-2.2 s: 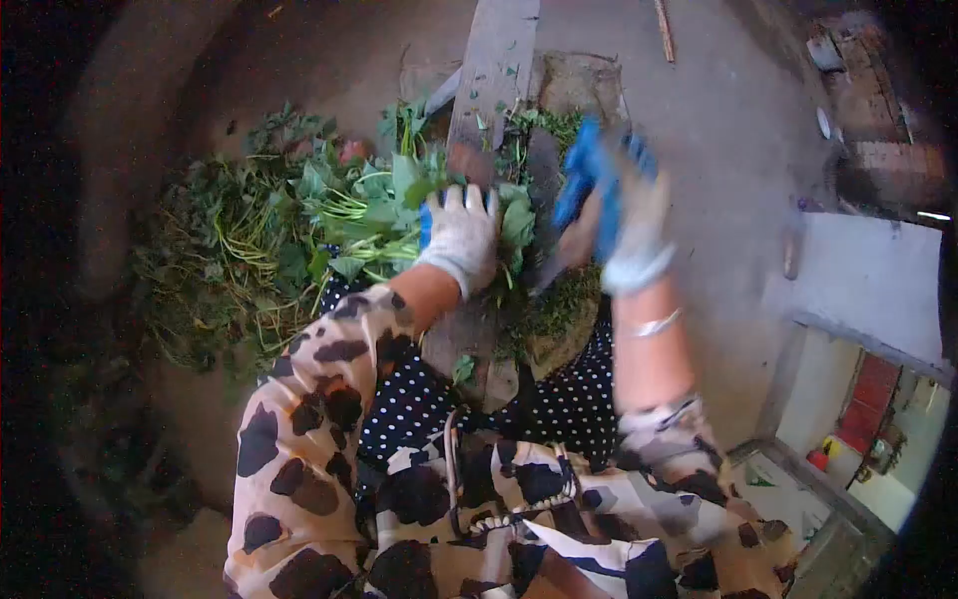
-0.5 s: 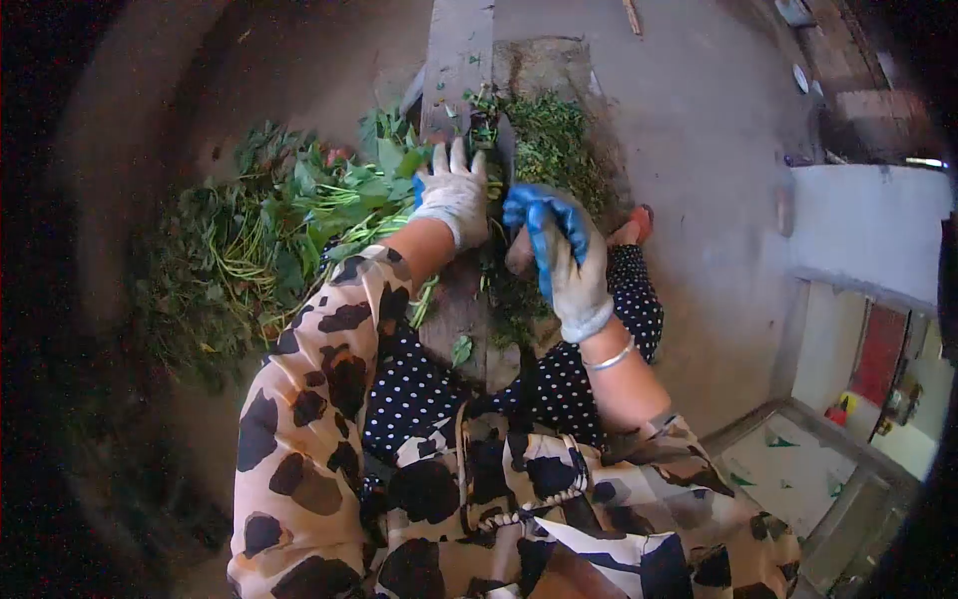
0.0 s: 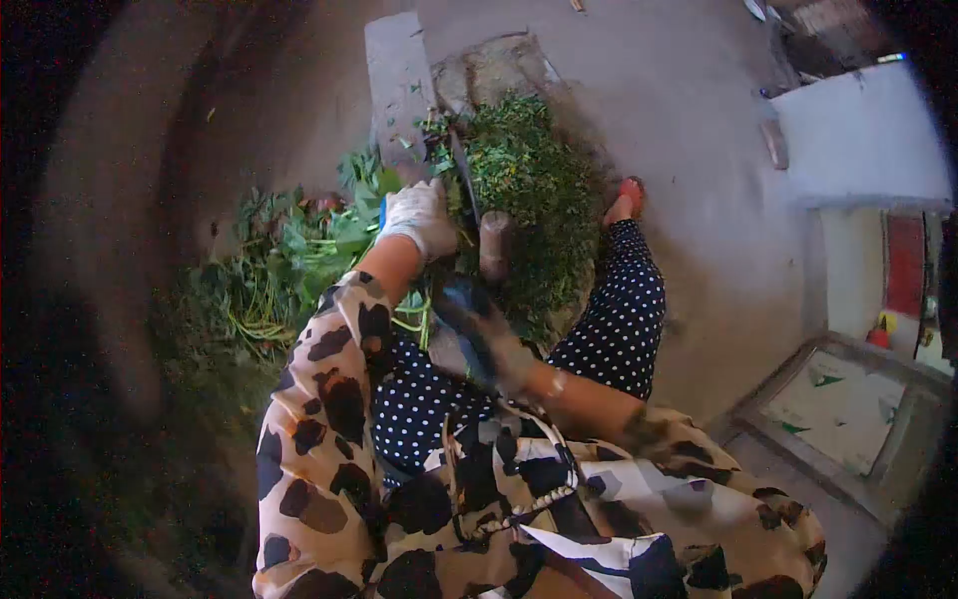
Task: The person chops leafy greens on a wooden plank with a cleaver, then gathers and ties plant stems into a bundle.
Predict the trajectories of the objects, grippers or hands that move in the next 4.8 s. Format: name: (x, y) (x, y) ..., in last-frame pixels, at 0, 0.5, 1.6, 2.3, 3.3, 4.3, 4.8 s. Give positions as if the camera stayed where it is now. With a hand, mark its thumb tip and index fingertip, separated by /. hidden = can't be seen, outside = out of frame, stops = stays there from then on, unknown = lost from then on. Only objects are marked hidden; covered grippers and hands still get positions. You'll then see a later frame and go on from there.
cleaver with wooden handle: (474, 202) (474, 202) (474, 202) (474, 202) (474, 202) (466, 194) (459, 186)
bunch of leafy green vines: (367, 222) (229, 160) (373, 240) (381, 221) (354, 255) (362, 256) (364, 259)
left hand: (445, 228)/(434, 195) (203, 100)/(189, 58) (460, 232)/(449, 192) (475, 216)/(449, 162) (433, 249)/(417, 192) (442, 250)/(428, 201) (446, 243)/(431, 196)
right hand: (445, 335)/(441, 311) (239, 276)/(228, 259) (441, 305)/(442, 288) (498, 208)/(470, 156) (461, 215)/(439, 173) (478, 145)/(482, 145) (475, 154)/(473, 163)

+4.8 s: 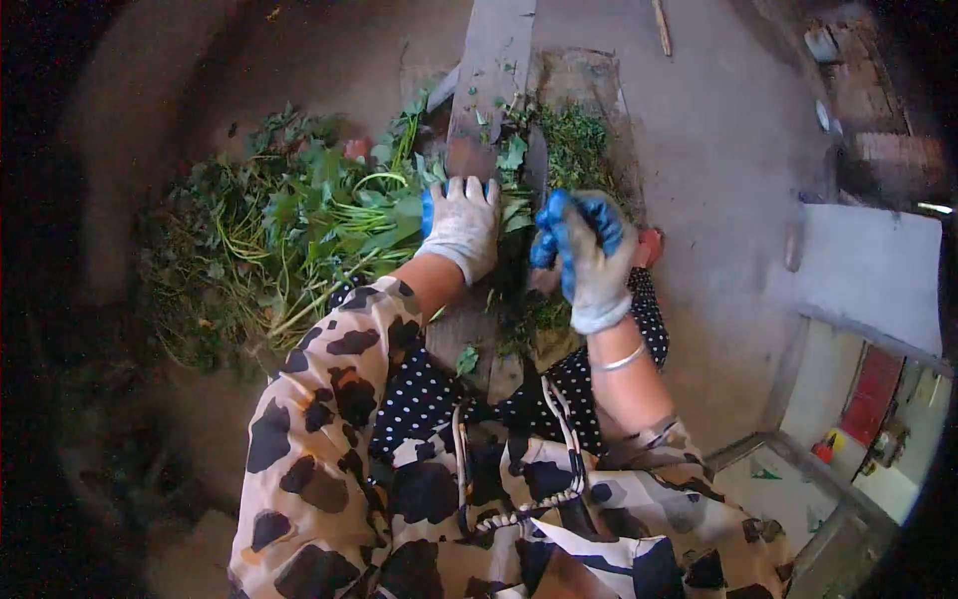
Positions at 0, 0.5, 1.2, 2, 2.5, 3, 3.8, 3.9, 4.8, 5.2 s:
cleaver with wooden handle: (536, 195) (539, 216) (544, 269) (544, 269) (544, 269) (539, 226) (576, 147) (577, 156) (576, 160) (563, 247)
bunch of leafy green vines: (392, 222) (398, 214) (395, 204) (396, 205) (385, 255) (386, 225) (400, 212) (396, 209) (409, 210) (396, 206)
left hand: (482, 237)/(484, 185) (484, 229)/(487, 181) (482, 216)/(474, 179) (467, 257)/(472, 158) (484, 294)/(467, 220) (466, 257)/(470, 200) (481, 254)/(486, 196) (478, 246)/(480, 191) (488, 255)/(500, 198) (493, 236)/(497, 181)
right hand: (574, 176)/(565, 181) (569, 156)/(558, 159) (542, 231)/(546, 214) (520, 245)/(516, 208) (515, 266)/(510, 237) (554, 202)/(567, 178) (587, 16)/(579, 35) (586, 56)/(581, 73) (574, 37)/(574, 43) (584, 149)/(578, 148)

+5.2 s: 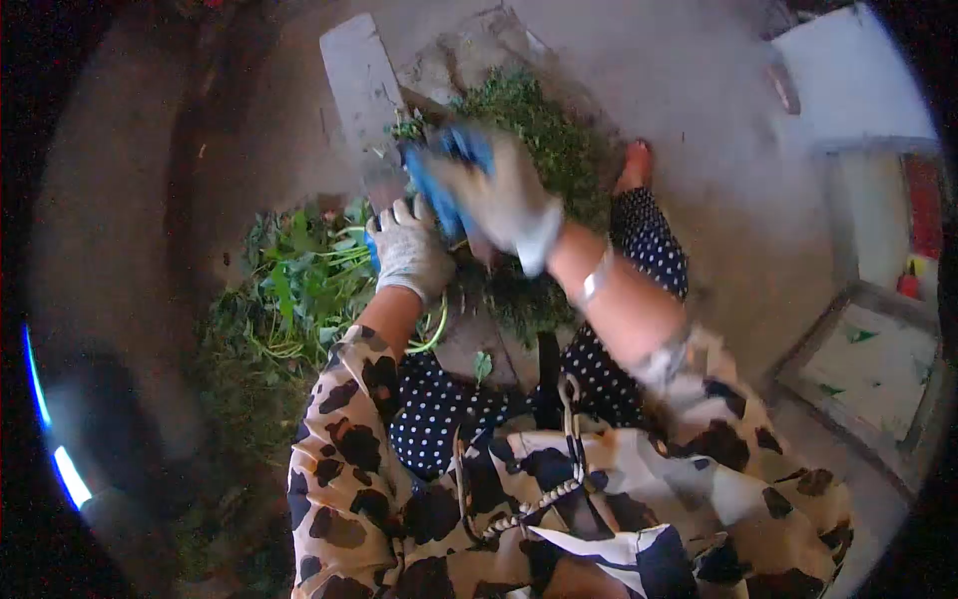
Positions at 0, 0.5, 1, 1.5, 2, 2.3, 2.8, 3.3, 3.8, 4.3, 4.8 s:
cleaver with wooden handle: (467, 228) (467, 247) (459, 200) (472, 249) (447, 167) (433, 124) (449, 140) (460, 171) (454, 208) (459, 179) (470, 204)
bunch of leafy green vines: (341, 267) (339, 262) (344, 251) (337, 260) (340, 263) (343, 256) (349, 258) (347, 258) (342, 253) (353, 252) (344, 243)
left hand: (437, 246)/(415, 196) (441, 250)/(417, 198) (450, 243)/(413, 182) (431, 279)/(406, 212) (440, 262)/(406, 208) (435, 262)/(410, 201) (444, 261)/(417, 204) (444, 264)/(416, 205) (452, 271)/(401, 190) (435, 281)/(409, 225) (431, 263)/(408, 207)
right hand: (407, 137)/(417, 136) (419, 167)/(423, 162) (375, 64)/(387, 80) (390, 145)/(399, 137) (405, 159)/(413, 154) outside/(345, 23) (382, 16)/(390, 39) (373, 82)/(374, 81) (373, 80)/(380, 97) (394, 107)/(410, 102) (372, 96)/(377, 86)

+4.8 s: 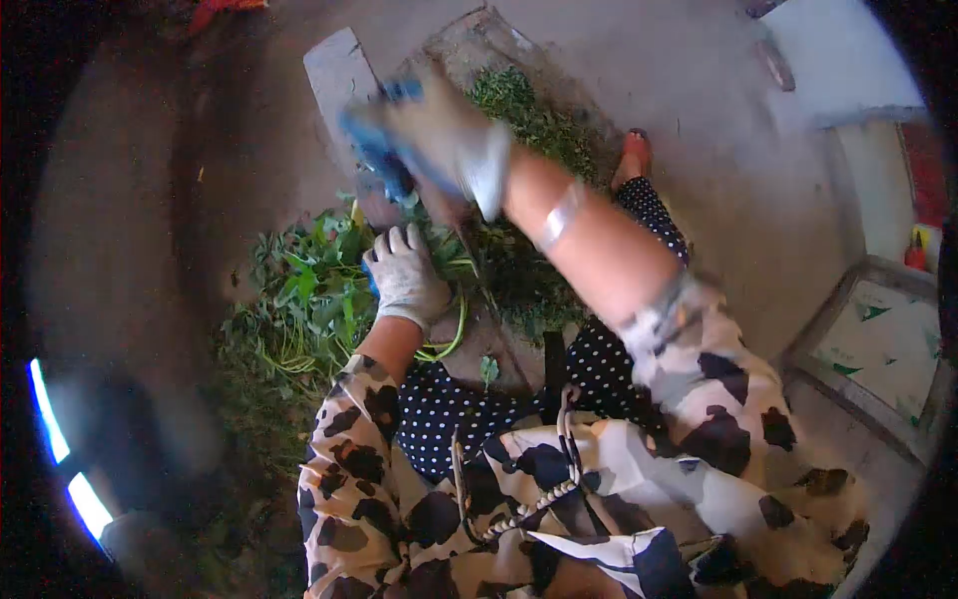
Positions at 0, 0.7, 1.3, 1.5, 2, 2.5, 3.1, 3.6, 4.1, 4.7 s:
cleaver with wooden handle: (461, 228) (416, 165) (440, 256) (437, 263) (412, 177) (421, 193) (409, 164) (394, 294) (333, 336) (333, 336)
left hand: (432, 277)/(405, 226) (441, 278)/(420, 226) (456, 312)/(399, 240) (429, 296)/(390, 219) (420, 273)/(403, 226) (430, 284)/(412, 233) (438, 270)/(411, 220) (438, 256)/(416, 213) (459, 269)/(438, 240) (433, 254)/(418, 212)
right hand: (355, 136)/(359, 123) (314, 61)/(315, 76) (354, 125)/(361, 139) (358, 151)/(369, 158) (342, 97)/(356, 96) (326, 108)/(348, 99) (335, 94)/(339, 87) (423, 232)/(420, 218) (379, 287)/(394, 240) (434, 251)/(393, 187)

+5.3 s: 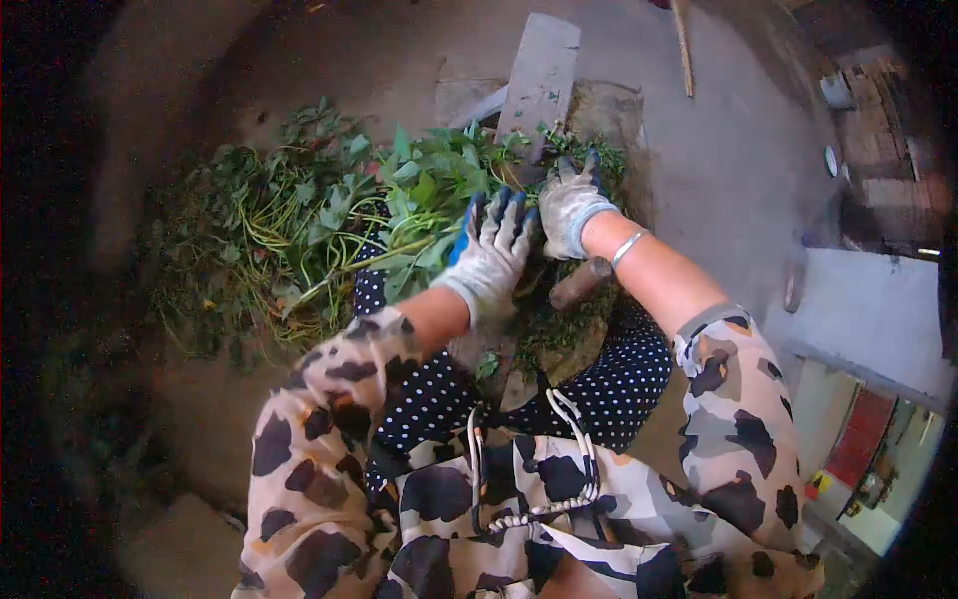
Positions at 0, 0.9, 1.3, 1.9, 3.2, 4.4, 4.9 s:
cleaver with wooden handle: (554, 270) (554, 270) (637, 175) (621, 172) (594, 246) (563, 253) (563, 253)
bunch of leafy green vines: (446, 202) (438, 200) (451, 195) (452, 194) (448, 203) (452, 188) (464, 178)
left hand: (514, 292)/(528, 206) (498, 234)/(505, 197) (513, 238)/(525, 202) (512, 246)/(522, 207) (521, 243)/(525, 199) (524, 241)/(528, 192) (506, 248)/(514, 181)
right hand: (545, 240)/(551, 202) (578, 229)/(580, 182) (644, 63)/(627, 57) (630, 60)/(628, 75) (639, 132)/(623, 143) (605, 277)/(599, 272) (644, 267)/(653, 260)

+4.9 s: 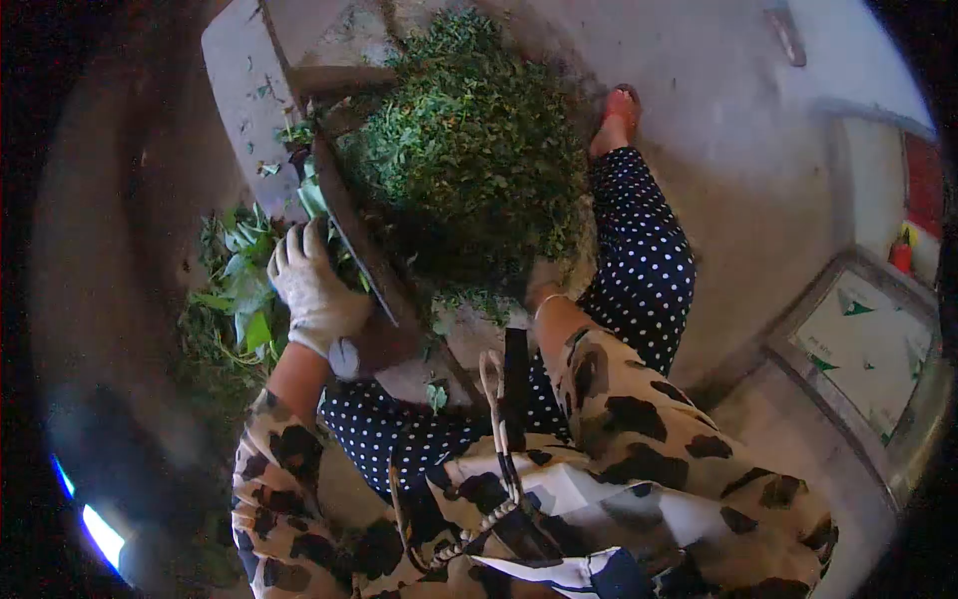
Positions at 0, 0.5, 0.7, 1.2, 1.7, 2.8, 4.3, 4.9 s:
cleaver with wooden handle: (367, 262) (367, 262) (367, 262) (367, 262) (367, 262) (367, 262) (306, 314) (322, 329)
bunch of leafy green vines: (257, 277) (253, 286) (248, 283) (274, 287) (272, 273) (275, 288) (275, 275) (277, 264)
left hand: (357, 281)/(308, 218) (352, 282)/(304, 233) (354, 285)/(308, 229) (368, 279)/(332, 237) (352, 264)/(327, 206) (348, 291)/(310, 236) (351, 268)/(336, 237) (363, 266)/(343, 226)
right hand: (601, 115)/(607, 101) (581, 157)/(585, 158) (552, 175)/(555, 173) (316, 212)/(318, 199) (376, 270)/(330, 194) (349, 287)/(311, 230) (310, 307)/(327, 306) (224, 210)/(247, 223)

